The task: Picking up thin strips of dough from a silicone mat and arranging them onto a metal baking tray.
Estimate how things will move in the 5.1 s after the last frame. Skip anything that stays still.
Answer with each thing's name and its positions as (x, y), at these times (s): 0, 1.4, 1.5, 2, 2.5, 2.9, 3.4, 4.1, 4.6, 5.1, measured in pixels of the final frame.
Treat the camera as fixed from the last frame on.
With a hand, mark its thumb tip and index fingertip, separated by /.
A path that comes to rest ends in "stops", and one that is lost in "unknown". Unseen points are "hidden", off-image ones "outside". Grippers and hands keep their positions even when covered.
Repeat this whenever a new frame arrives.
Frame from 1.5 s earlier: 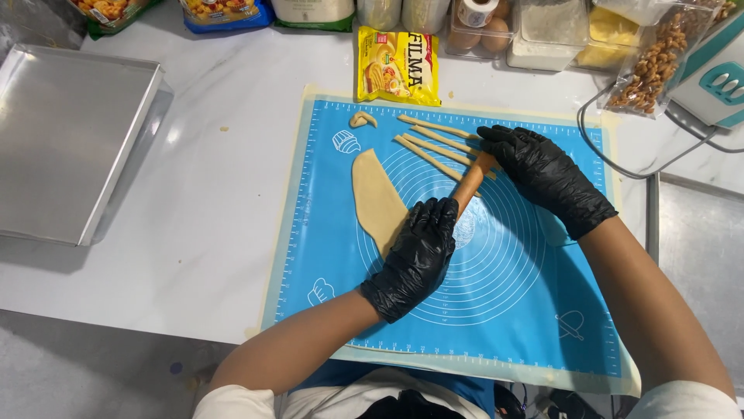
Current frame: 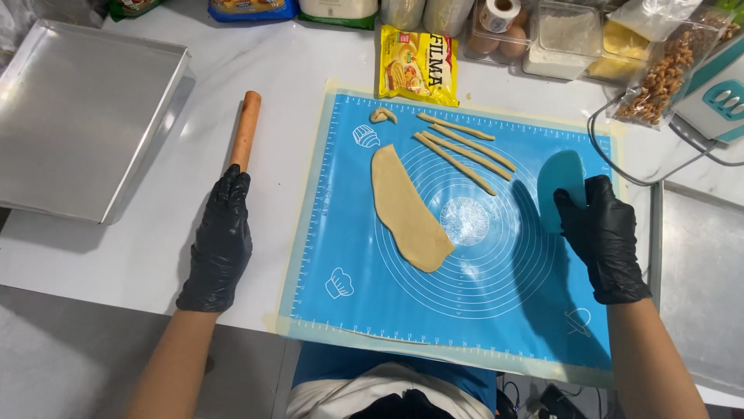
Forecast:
wooden rolling pin: (238, 161) (246, 154) (246, 154) (262, 165) (364, 177) (355, 162) (342, 153) (366, 186) (383, 209) (399, 235)
blue plastic dough scraper: (561, 189) (423, 137) (452, 160) (557, 209) (560, 221) stops
left hand: (241, 203)/(243, 178) (379, 160)/(377, 133) (336, 130)/(319, 99) (257, 184)/(247, 169) (343, 189)/(328, 177) (320, 172)/(313, 162) (330, 175)/(305, 160) (343, 206)/(326, 202) (360, 245)/(354, 219) (371, 268)/(371, 247)
right hand: (559, 193)/(578, 197) (418, 148)/(422, 100) (451, 167)/(457, 113) (542, 207)/(579, 157) (406, 163)/(394, 134) (380, 132)/(364, 103) (364, 106)/(352, 74) (389, 151)/(372, 124) (411, 187)/(395, 163) (439, 223)/(422, 198)

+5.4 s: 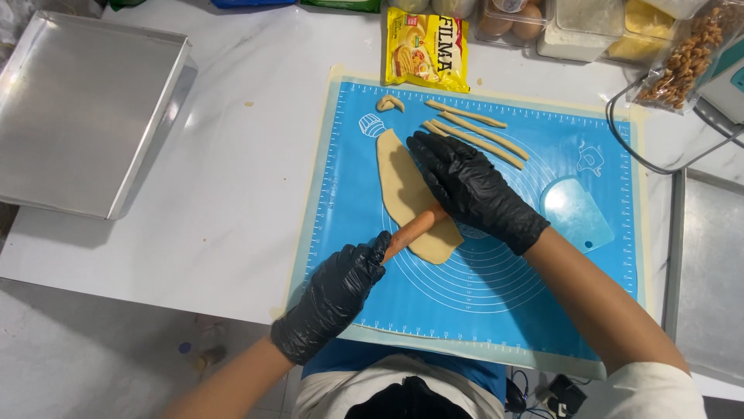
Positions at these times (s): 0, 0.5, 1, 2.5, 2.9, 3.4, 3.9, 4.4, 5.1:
wooden rolling pin: (415, 228) (421, 246) (429, 258) (406, 219) (401, 232) (438, 260) (448, 274) (287, 189) (260, 161)
left hand: (391, 276)/(373, 254) (387, 274)/(396, 252) (394, 293)/(404, 269) (372, 246)/(359, 200) (386, 243)/(373, 196) (422, 308)/(432, 259) (435, 307)/(450, 283) (282, 231)/(288, 198) (255, 191)/(261, 161)
right hand: (429, 178)/(414, 147) (449, 213)/(437, 177) (456, 235)/(444, 201) (431, 180)/(421, 134) (408, 185)/(403, 142) (463, 240)/(449, 201) (494, 268)/(545, 194) (555, 221)/(610, 186) (540, 232)/(594, 189)

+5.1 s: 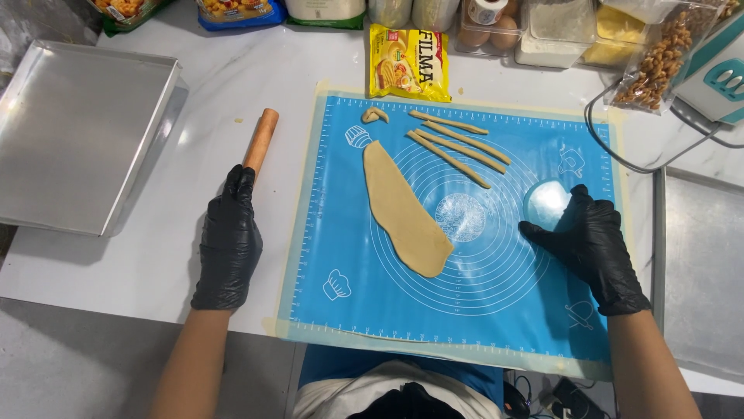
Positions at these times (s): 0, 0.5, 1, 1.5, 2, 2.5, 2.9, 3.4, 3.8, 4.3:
blue plastic dough scraper: (556, 213) (534, 224) (457, 190) (381, 135) (376, 137) (373, 137) (369, 131) (357, 118) (381, 146) (379, 149)
left hand: (242, 202)/(246, 173) (310, 189)/(288, 141) (370, 166)/(375, 136) (370, 164)/(364, 122) (375, 162)/(366, 126) (372, 162)/(359, 121) (373, 164)/(358, 123) (373, 166)/(366, 133) (373, 169)/(379, 149) (374, 168)/(383, 148)
right hand: (523, 233)/(573, 189) (532, 232)/(549, 181) (466, 203)/(462, 153) (383, 139)/(385, 96) (383, 142)/(381, 106) (379, 155)/(375, 119) (375, 139)/(371, 111) (360, 129)/(365, 111) (395, 151)/(381, 101) (393, 156)/(383, 106)

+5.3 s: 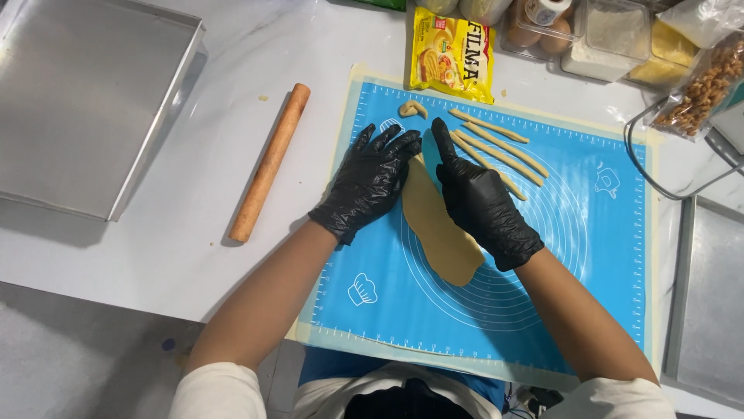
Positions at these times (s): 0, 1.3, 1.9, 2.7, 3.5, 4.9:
blue plastic dough scraper: (432, 161) (457, 212) (472, 231) (464, 217) (423, 145) (648, 214)
single thin dough strip: hidden (449, 207) (449, 207) (449, 207) (449, 207) (471, 147)
left hand: (408, 167)/(417, 146) (405, 165)/(425, 143) (407, 166)/(428, 143) (407, 167)/(424, 139) (407, 164)/(408, 126) (500, 105)/(486, 103)
right hand: (435, 193)/(437, 145) (462, 242)/(461, 221) (474, 260)/(472, 226) (473, 243)/(467, 218) (419, 168)/(423, 122) (659, 213)/(703, 185)

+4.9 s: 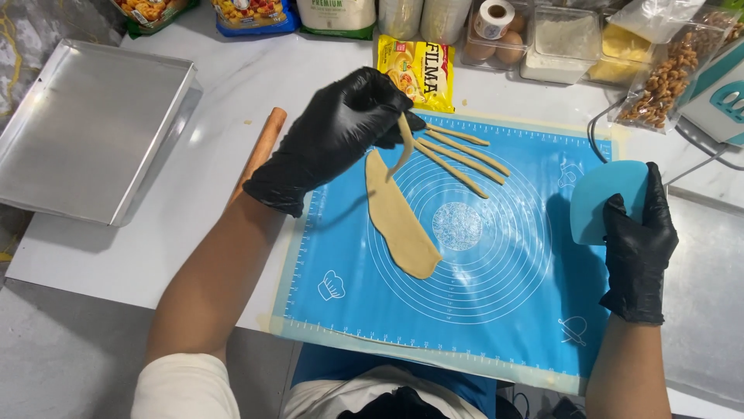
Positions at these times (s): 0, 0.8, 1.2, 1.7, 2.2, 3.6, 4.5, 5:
wooden rolling pin: (255, 161) (255, 161) (255, 161) (255, 161) (255, 166) (504, 114) stops
blue plastic dough scraper: (608, 203) (591, 204) (591, 208) (589, 206) (589, 206) (608, 203) (600, 208) (598, 209)
shiny metal baking tray: (91, 130) (91, 130) (91, 130) (91, 130) (91, 130) (91, 130) (91, 125) (254, 181)
single thin dough strip: (406, 143) (227, 104) (79, 25) (289, 163) stops
left hand: (406, 101)/(402, 102) (187, 37)/(192, 44) outside (43, 160)/(33, 156) (263, 172)/(252, 166) (73, 124)/(17, 134) (62, 225)/outside (229, 247)/(186, 228)
right hand: (617, 200)/(656, 170) (599, 197)/(635, 167) (597, 199)/(633, 170) (595, 197)/(631, 168) (595, 199)/(634, 167) (613, 200)/(657, 169) (607, 201)/(645, 174) (605, 203)/(643, 174)

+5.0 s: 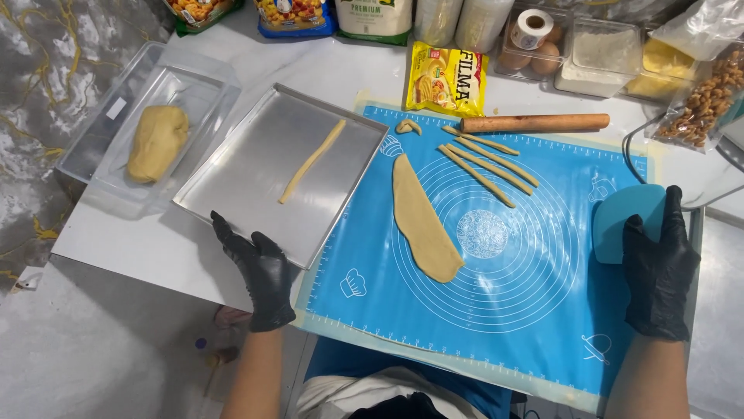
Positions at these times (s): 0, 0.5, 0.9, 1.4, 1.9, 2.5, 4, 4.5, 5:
pair of even thin dough strips: (482, 172) (482, 172) (482, 172) (485, 171) (398, 131) (275, 83) (265, 148) stops
left hand: (254, 237)/(216, 216) (301, 203)/(276, 185) (444, 147)/(436, 125) (458, 139)/(450, 136) (412, 101)/(400, 94) (253, 54)/(246, 66) (458, 128)/(454, 119) (472, 145)/(455, 134) (480, 125)/(473, 122)

